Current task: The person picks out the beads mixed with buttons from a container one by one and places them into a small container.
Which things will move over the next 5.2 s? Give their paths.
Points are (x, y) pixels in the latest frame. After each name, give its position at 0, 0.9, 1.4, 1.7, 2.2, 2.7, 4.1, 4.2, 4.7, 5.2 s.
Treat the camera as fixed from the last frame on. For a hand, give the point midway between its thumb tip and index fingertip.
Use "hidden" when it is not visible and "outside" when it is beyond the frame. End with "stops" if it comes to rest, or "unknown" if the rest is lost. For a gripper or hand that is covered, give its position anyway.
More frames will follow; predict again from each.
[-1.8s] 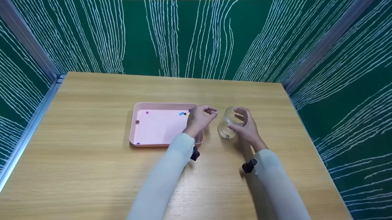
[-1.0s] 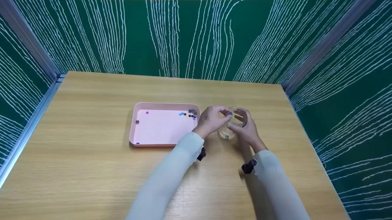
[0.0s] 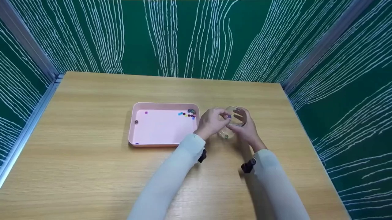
left hand: (238, 116) (238, 116) (234, 116) (229, 117) (220, 118) (211, 118) (183, 116) (181, 116) (168, 115) (157, 117)

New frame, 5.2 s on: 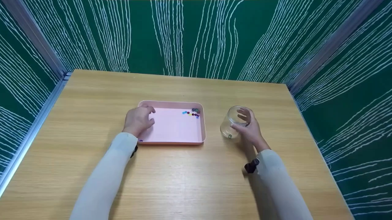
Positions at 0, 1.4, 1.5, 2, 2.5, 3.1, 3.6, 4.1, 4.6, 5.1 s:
reddish-brown bead: hidden hidden hidden (144, 117) (144, 117) (147, 116) (151, 116) (158, 116) (162, 118) (169, 118)
left hand: (162, 115) (152, 117) (152, 118) (152, 118) (153, 117) (154, 117) (159, 115) (166, 115) (171, 118) (177, 117)

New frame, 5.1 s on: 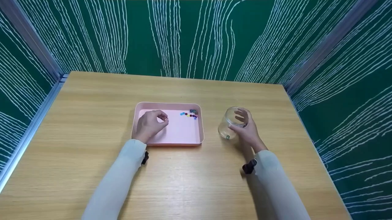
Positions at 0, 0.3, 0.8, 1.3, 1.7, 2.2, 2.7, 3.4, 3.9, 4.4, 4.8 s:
reddish-brown bead: (167, 119) (170, 120) (172, 121) (170, 121) (171, 121) (177, 121) (187, 121) (203, 121) (218, 120) (226, 116) (229, 116)
left hand: (175, 118) (178, 120) (180, 121) (178, 121) (179, 121) (186, 121) (195, 120) (211, 121) (225, 118) (234, 116) (237, 115)

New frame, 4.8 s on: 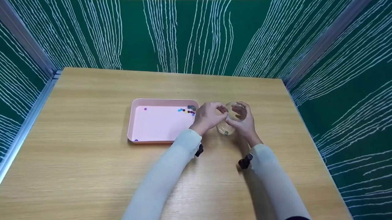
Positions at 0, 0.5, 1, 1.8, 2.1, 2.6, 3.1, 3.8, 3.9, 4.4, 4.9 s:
reddish-brown bead: (227, 112) (228, 111) (229, 112) (228, 111) (228, 111) (222, 131) stops
left hand: (235, 111) (237, 111) (237, 111) (237, 110) (236, 111) (233, 110) (228, 109) (215, 113) (213, 113) (207, 114) (204, 113)

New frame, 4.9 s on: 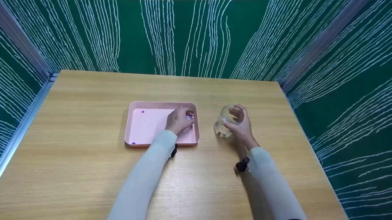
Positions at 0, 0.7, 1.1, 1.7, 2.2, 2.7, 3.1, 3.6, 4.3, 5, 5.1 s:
small dark brown bead: hidden hidden hidden hidden hidden (192, 117) (192, 114) (197, 111) (212, 112) (225, 115) (225, 115)
left hand: (202, 116) (201, 114) (201, 114) (201, 116) (200, 117) (200, 116) (200, 114) (205, 110) (221, 112) (233, 114) (234, 114)

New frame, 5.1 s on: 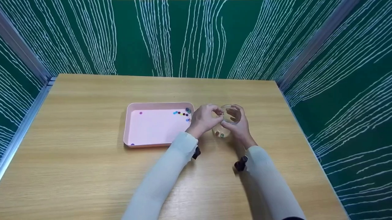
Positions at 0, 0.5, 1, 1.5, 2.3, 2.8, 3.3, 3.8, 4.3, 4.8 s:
small dark brown bead: (222, 114) (223, 114) (223, 114) (223, 114) (223, 114) (219, 128) hidden hidden hidden hidden
left hand: (231, 114) (231, 114) (232, 113) (231, 114) (231, 114) (230, 112) (223, 109) (208, 110) (202, 112) (201, 112)

